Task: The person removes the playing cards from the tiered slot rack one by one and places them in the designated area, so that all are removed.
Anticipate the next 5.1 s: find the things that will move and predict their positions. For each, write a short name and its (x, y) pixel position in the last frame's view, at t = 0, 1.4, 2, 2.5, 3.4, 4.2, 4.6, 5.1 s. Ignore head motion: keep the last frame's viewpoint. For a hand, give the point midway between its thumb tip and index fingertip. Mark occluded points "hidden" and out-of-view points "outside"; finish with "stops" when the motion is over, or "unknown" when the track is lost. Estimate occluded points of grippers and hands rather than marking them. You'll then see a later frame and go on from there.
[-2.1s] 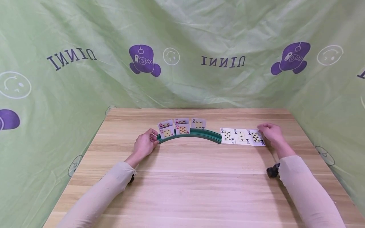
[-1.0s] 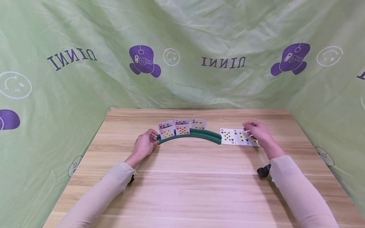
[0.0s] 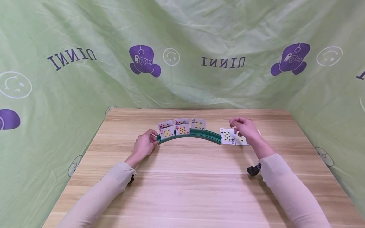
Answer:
black four playing card: (198, 125) (198, 125) (198, 125) (198, 125) (208, 124) (220, 124) (226, 125) (234, 126)
right hand: (232, 122) (212, 122) (206, 122) (206, 122) (216, 118) (228, 117) (234, 118) (242, 119)

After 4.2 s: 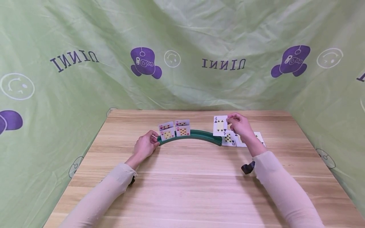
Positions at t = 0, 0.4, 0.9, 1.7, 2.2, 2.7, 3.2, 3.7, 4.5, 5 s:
black four playing card: (220, 125) (226, 126) (234, 128) (248, 130) (254, 131) (262, 133) (267, 135) (272, 137) (271, 141) (271, 141)
right hand: (228, 119) (235, 119) (242, 120) (256, 122) (261, 122) (269, 124) (274, 126) (279, 128) (280, 130) (272, 129)

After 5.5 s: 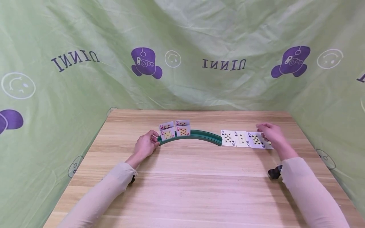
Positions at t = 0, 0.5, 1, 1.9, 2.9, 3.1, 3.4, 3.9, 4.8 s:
right hand: (259, 126) (248, 124) (238, 124) (224, 123) (207, 126) (204, 127) (200, 128) (196, 128) (190, 128)

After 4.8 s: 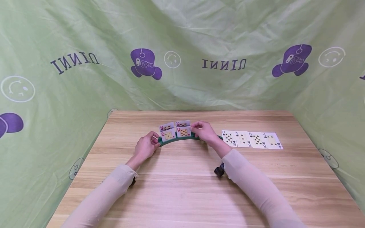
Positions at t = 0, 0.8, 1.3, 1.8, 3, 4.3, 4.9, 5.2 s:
eight of hearts playing card: (184, 132) (187, 133) (192, 137) (199, 139) (220, 146) (230, 156) (226, 158) (226, 158)
right hand: (190, 129) (192, 127) (196, 129) (204, 129) (226, 136) (237, 146) (238, 145) (236, 143)

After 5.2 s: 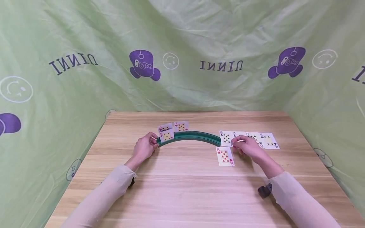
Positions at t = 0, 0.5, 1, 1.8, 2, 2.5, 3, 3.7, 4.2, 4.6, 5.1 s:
right hand: (234, 143) (225, 139) (217, 135) (206, 129) (203, 128) (196, 126) (192, 124) (188, 123) (187, 123) (189, 120) (193, 122)

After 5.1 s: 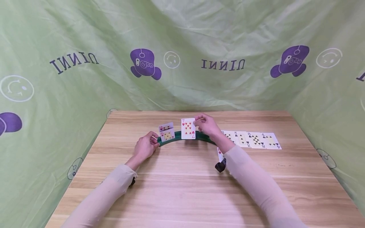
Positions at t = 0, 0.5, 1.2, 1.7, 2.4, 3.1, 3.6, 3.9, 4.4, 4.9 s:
seven of hearts playing card: (188, 129) (194, 131) (205, 136) (215, 140) (230, 145) (239, 149) (241, 152) (242, 154) stops
right hand: (194, 121) (199, 123) (211, 127) (221, 130) (235, 135) (244, 139) (246, 142) (246, 145) stops

